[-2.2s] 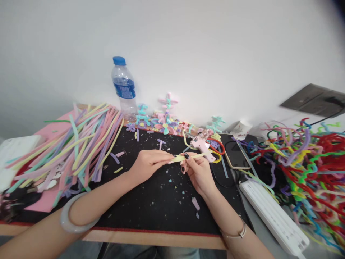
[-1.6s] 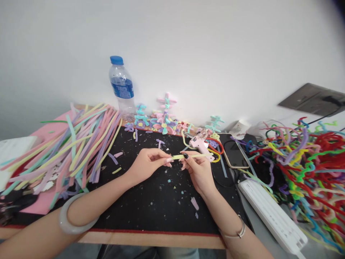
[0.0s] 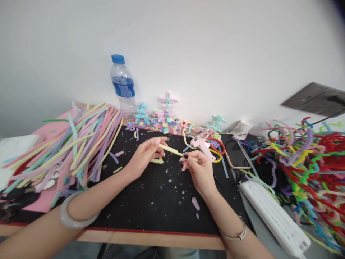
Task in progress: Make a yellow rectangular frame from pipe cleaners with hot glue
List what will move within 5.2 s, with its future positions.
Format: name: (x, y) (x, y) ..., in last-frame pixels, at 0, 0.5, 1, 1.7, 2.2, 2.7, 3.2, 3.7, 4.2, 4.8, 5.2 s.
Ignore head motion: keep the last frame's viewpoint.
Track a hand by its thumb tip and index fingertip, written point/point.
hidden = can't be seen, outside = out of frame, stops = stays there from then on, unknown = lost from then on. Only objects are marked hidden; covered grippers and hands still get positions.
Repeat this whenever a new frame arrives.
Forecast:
long yellow pipe cleaner: (176, 152) (181, 145) (181, 145) (182, 145) (182, 145) (181, 144) (162, 153) (167, 185) (165, 178) (178, 171) (173, 179)
small L-shaped yellow pipe cleaner piece: (157, 160) (161, 159) (158, 159) (155, 155) (155, 157) (153, 151) stops
left hand: (160, 140)/(167, 139) (161, 159)/(158, 154) (158, 165)/(155, 157) (158, 153)/(159, 149) (158, 153)/(158, 147) (154, 148)/(157, 145) (161, 149)/(164, 150) (175, 180)/(166, 188) (172, 168)/(166, 181) (173, 173)/(175, 168) (170, 165)/(167, 171)
right hand: (186, 155)/(186, 155) (192, 151)/(193, 150) (191, 152)/(191, 150) (193, 151)/(192, 149) (192, 152)/(191, 149) (192, 152)/(192, 149) (177, 165)/(175, 162) (170, 170)/(173, 172) (175, 163)/(177, 166) (182, 159)/(181, 159) (173, 168)/(171, 164)

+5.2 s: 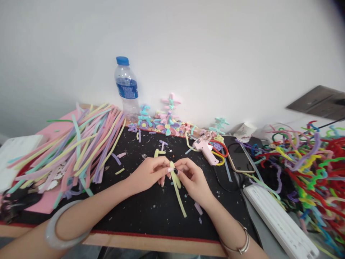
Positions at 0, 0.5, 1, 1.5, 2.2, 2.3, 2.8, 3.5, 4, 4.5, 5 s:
long yellow pipe cleaner: (176, 183) (176, 182) (176, 177) (180, 173) (174, 159) (172, 160) (172, 167) (177, 169) (182, 161) stops
left hand: (173, 168)/(170, 174) (173, 168)/(173, 173) (169, 161)/(167, 172) (172, 170)/(172, 176) (164, 156)/(170, 158) (168, 162)/(170, 162) (170, 168)/(172, 172) (171, 165)/(170, 167) (165, 154)/(163, 157) (161, 157)/(164, 160) (159, 145)/(158, 145)
right hand: (176, 171)/(174, 167) (178, 171)/(175, 166) (176, 172)/(175, 166) (182, 166)/(184, 155) (183, 165)/(175, 164) (183, 166)/(174, 163) (178, 170)/(174, 168) (179, 166)/(182, 171) (191, 156)/(193, 164) (193, 156)/(194, 163) (195, 154)/(196, 162)

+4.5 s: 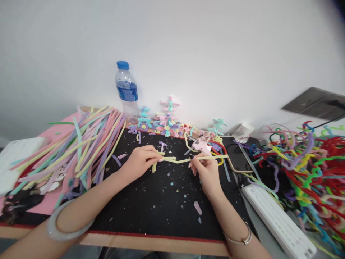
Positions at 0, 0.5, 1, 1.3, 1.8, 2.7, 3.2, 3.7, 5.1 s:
long yellow pipe cleaner: (183, 161) (182, 160) (184, 160) (186, 162) (187, 161) (171, 138) (170, 137) (172, 145) (176, 145)
pink hot glue gun: (203, 147) (203, 147) (203, 147) (203, 147) (203, 147) (203, 148) (216, 141) hidden (189, 161)
left hand: (160, 158)/(163, 161) (158, 146)/(158, 146) (160, 154)/(162, 154) (163, 161)/(165, 158) (164, 159)/(167, 157) (155, 145)/(153, 138) (155, 145)/(153, 139) (160, 150)/(158, 145) (159, 153)/(160, 147)
right hand: (191, 156)/(193, 163) (194, 155)/(194, 162) (199, 152)/(198, 156) (200, 151)/(200, 155) (202, 151)/(202, 155) (202, 156)/(205, 144) (213, 147)/(215, 140) unknown

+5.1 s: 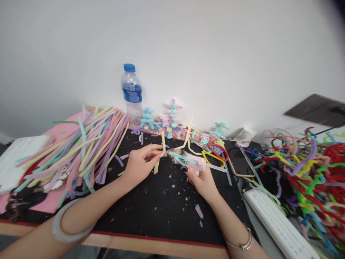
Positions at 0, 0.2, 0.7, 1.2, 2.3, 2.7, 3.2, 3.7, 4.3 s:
pink hot glue gun: (192, 163) (192, 163) (193, 161) (195, 159) (196, 157) (197, 156) (198, 156) stops
right hand: (186, 169)/(183, 161) (186, 169)/(183, 164) (186, 167)/(185, 164) (187, 166)/(189, 172) (190, 164)/(193, 174) (191, 163)/(193, 174) (192, 162)/(196, 175) (193, 161)/(197, 174) (194, 160)/(198, 173)

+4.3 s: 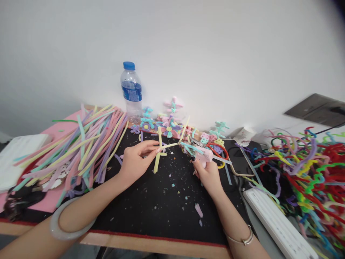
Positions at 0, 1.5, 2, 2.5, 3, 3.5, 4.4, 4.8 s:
long yellow pipe cleaner: (174, 145) (174, 139) (172, 135) (188, 155) (191, 165) (188, 165) (194, 163) (194, 165)
pink hot glue gun: (200, 155) (209, 154) (219, 145) (206, 149) stops
left hand: (159, 150)/(159, 144) (158, 146)/(156, 141) (154, 141)/(153, 135) (165, 155)/(164, 149) (166, 160)/(167, 150) (163, 155)/(164, 153) (164, 164)/(174, 166) (166, 167)/(175, 169)
right hand: (194, 159)/(198, 172) (199, 159)/(197, 164) (213, 154)/(222, 143) (206, 154)/(204, 146) (197, 157)/(195, 161) (193, 158)/(193, 164) (203, 156)/(198, 162) (203, 156)/(199, 162)

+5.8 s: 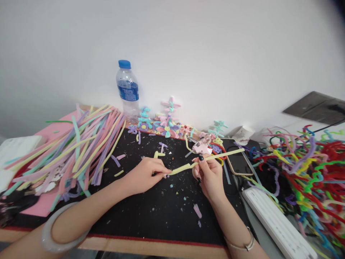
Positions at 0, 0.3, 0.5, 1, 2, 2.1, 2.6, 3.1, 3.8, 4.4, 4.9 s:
long yellow pipe cleaner: (192, 165) (192, 166) (192, 167) (192, 168) (191, 174) (191, 173) (194, 172) (193, 168) (195, 167) (192, 165) (190, 166)
left hand: (165, 172)/(175, 175) (165, 174)/(175, 177) (166, 176)/(175, 179) (167, 183)/(172, 187) (167, 195)/(170, 199) (168, 195)/(170, 197) (167, 193)/(170, 193) (166, 185)/(170, 185) (168, 175)/(171, 172) (169, 172)/(173, 161) (167, 168)/(169, 164)
right hand: (199, 156)/(196, 162) (199, 156)/(195, 162) (199, 156)/(196, 162) (196, 157)/(192, 163) (191, 161)/(190, 169) (192, 161)/(192, 169) (196, 159)/(196, 167) (196, 157)/(196, 164) (200, 155)/(199, 162) (198, 155)/(196, 160) (196, 156)/(194, 160)

